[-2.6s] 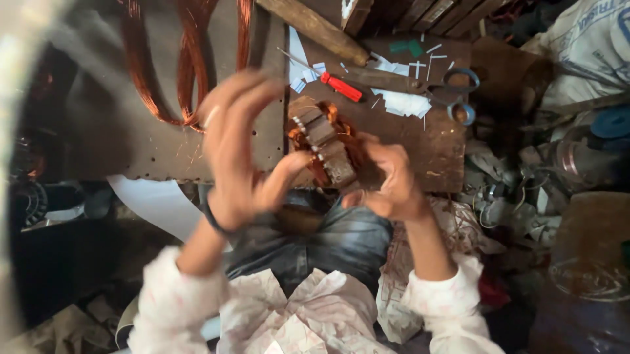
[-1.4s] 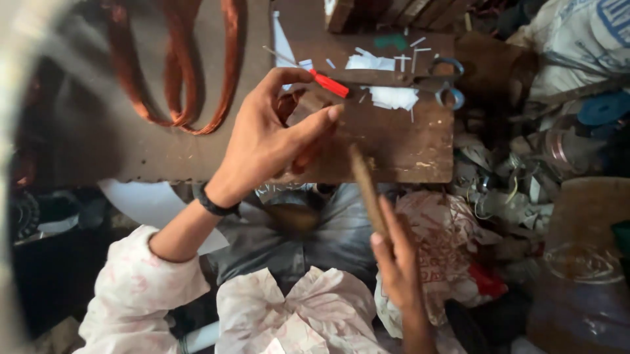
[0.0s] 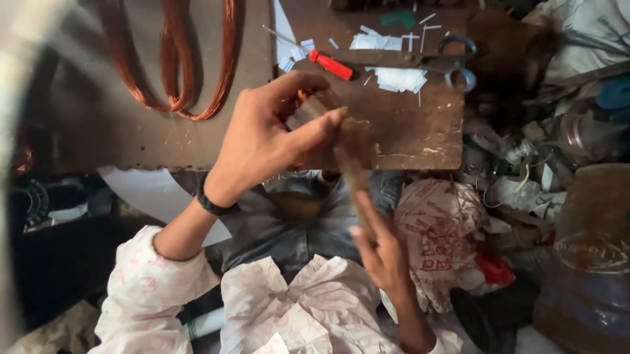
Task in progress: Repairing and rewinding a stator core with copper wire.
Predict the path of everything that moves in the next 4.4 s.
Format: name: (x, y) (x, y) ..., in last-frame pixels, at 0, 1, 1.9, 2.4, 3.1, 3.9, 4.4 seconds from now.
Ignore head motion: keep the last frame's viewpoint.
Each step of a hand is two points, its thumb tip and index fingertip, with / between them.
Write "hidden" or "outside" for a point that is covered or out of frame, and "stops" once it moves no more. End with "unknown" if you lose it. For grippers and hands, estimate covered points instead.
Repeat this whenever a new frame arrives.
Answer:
stator core with copper windings: (311, 118) (309, 115) (321, 103) (310, 115) (316, 103) stops
flat wooden stick: (356, 189) (425, 270) (349, 186) (429, 246) (392, 216) (327, 187) (357, 192)
left hand: (336, 116)/(325, 86) (333, 110)/(320, 84) (347, 138)/(308, 46) (342, 111)/(295, 60) (357, 100)/(302, 38) (363, 83)/(310, 21) (326, 136)/(296, 61)
right hand: (360, 228)/(371, 196) (360, 256)/(360, 235) (346, 229)/(356, 192) (389, 277)/(396, 247) (356, 236)/(362, 214) (346, 222)/(355, 186) (349, 232)/(364, 196)

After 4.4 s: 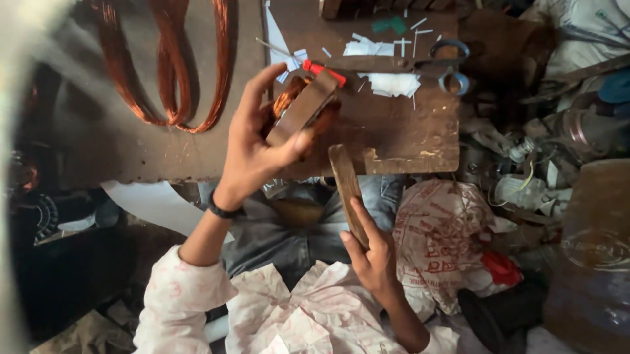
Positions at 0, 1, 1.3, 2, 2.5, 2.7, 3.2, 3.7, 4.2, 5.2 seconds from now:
stator core with copper windings: (304, 111) (301, 118) (314, 116) (307, 118) (309, 118) (303, 120) (298, 119) (297, 119) (289, 110) (317, 123)
flat wooden stick: (349, 197) (323, 200) (330, 200) (368, 285) (342, 274) (351, 252) (433, 265) (356, 200) (326, 192) (378, 194)
left hand: (311, 143)/(282, 74) (342, 115)/(294, 66) (340, 135)/(285, 47) (313, 125)/(303, 67) (323, 123)/(307, 69) (320, 120)/(305, 69) (317, 118)/(302, 76) (315, 115)/(294, 75) (308, 110)/(287, 72) (335, 130)/(317, 85)
right hand: (345, 236)/(357, 201) (336, 232)/(348, 198) (329, 236)/(338, 198) (334, 253)/(338, 225) (336, 242)/(344, 221) (350, 270)/(369, 220) (333, 235)/(343, 202) (342, 238)/(358, 206) (338, 222)/(349, 198) (364, 223)/(387, 193)

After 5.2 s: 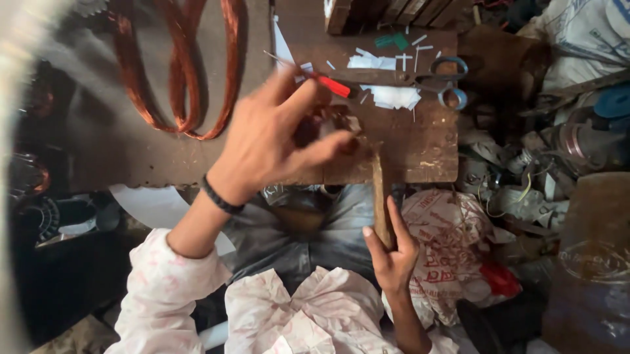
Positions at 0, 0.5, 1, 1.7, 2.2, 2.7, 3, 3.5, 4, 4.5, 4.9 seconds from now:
stator core with copper windings: (325, 130) (321, 131) (313, 123) (313, 124) (312, 124) (297, 135) (308, 130) (316, 127) (318, 127) (326, 113) (323, 132)
flat wooden stick: (381, 200) (375, 196) (427, 230) (402, 219) (359, 198) (367, 203) (423, 226) (332, 202) (329, 208) (365, 206) (482, 295)
left hand: (342, 136)/(325, 93) (323, 143)/(322, 124) (322, 133)/(314, 92) (327, 130)/(320, 101) (328, 126)/(319, 98) (311, 183)/(277, 91) (332, 134)/(288, 81) (350, 134)/(290, 72) (354, 126)/(289, 68) (346, 153)/(277, 77) (355, 137)/(297, 78)
right hand: (367, 228)/(390, 198) (371, 230)/(386, 201) (382, 266)/(390, 240) (348, 234)/(366, 212) (336, 233)/(347, 204) (363, 236)/(375, 206) (376, 262)/(383, 238) (348, 241)/(353, 223) (346, 243)/(354, 216) (363, 241)/(374, 210) (367, 261)/(378, 238)

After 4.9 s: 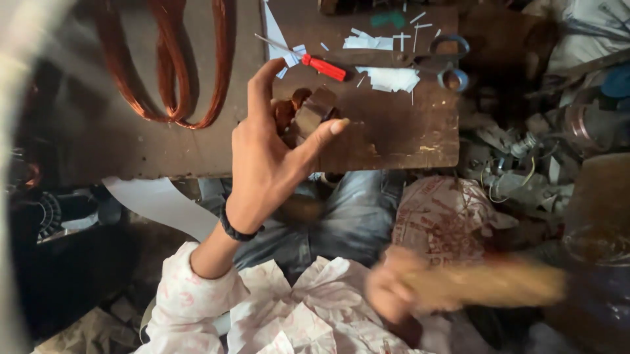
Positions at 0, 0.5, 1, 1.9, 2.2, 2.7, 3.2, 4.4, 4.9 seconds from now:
stator core with copper windings: (306, 118) (312, 118) (310, 115) (314, 102) (318, 98) (315, 99) (328, 137) (305, 123) (305, 117)
flat wooden stick: (477, 283) (363, 196) (340, 198) (382, 194) (389, 183) (336, 184) (357, 54) (281, 23) (281, 23)
left hand: (340, 122)/(275, 60) (345, 121)/(275, 54) (345, 106)/(272, 37) (350, 124)/(281, 48) (354, 112)/(281, 44) (351, 102)/(283, 41) (306, 78)/(307, 80) (300, 168)/(303, 145) (304, 169)/(308, 145)
right hand: (361, 251)/(371, 227) (353, 239)/(369, 212) (336, 233)/(343, 198) (351, 239)/(361, 212) (355, 226)/(369, 198) (343, 217)/(351, 186) (368, 123)/(379, 64) (318, 166)/(298, 128) (317, 155)/(299, 130)

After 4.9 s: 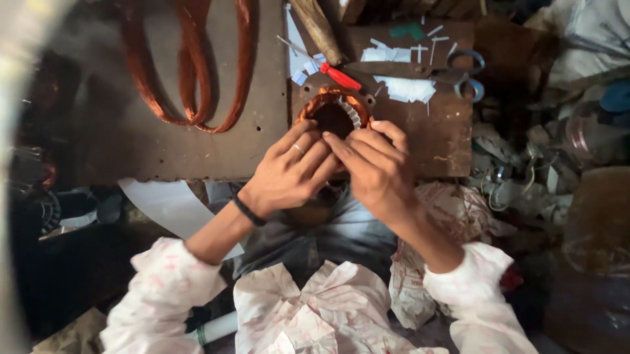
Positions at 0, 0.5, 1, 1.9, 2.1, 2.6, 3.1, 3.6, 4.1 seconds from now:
left hand: (327, 171)/(333, 147) (331, 170)/(345, 142) (366, 178)/(355, 135) (323, 168)/(318, 107) (290, 162)/(282, 112) (290, 169)/(306, 131) (341, 168)/(343, 138) (340, 162)/(335, 140) (324, 166)/(333, 134)
right hand: (342, 157)/(327, 132) (365, 158)/(388, 119) (347, 207)/(345, 200) (350, 165)/(371, 144) (320, 175)/(344, 163) (317, 166)/(326, 165) (345, 200)/(353, 177) (343, 162)/(334, 123) (344, 147)/(334, 122)

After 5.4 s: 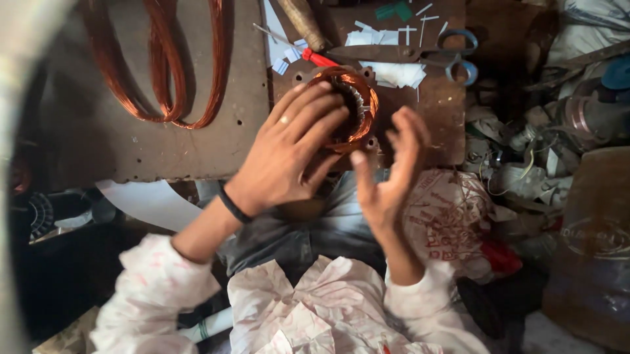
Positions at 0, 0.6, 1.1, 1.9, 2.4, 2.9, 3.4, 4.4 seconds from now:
left hand: (334, 157)/(341, 111) (326, 169)/(338, 116) (334, 163)/(342, 131) (328, 163)/(330, 132) (317, 158)/(327, 128) (287, 137)/(300, 107) (359, 157)/(350, 117) (326, 157)/(321, 134)
right hand: (359, 150)/(398, 118) (326, 199)/(320, 190) (356, 154)/(364, 149) (345, 146)/(325, 118) (346, 142)/(326, 116) (353, 155)/(361, 151) (373, 200)/(371, 193) (336, 147)/(326, 125)

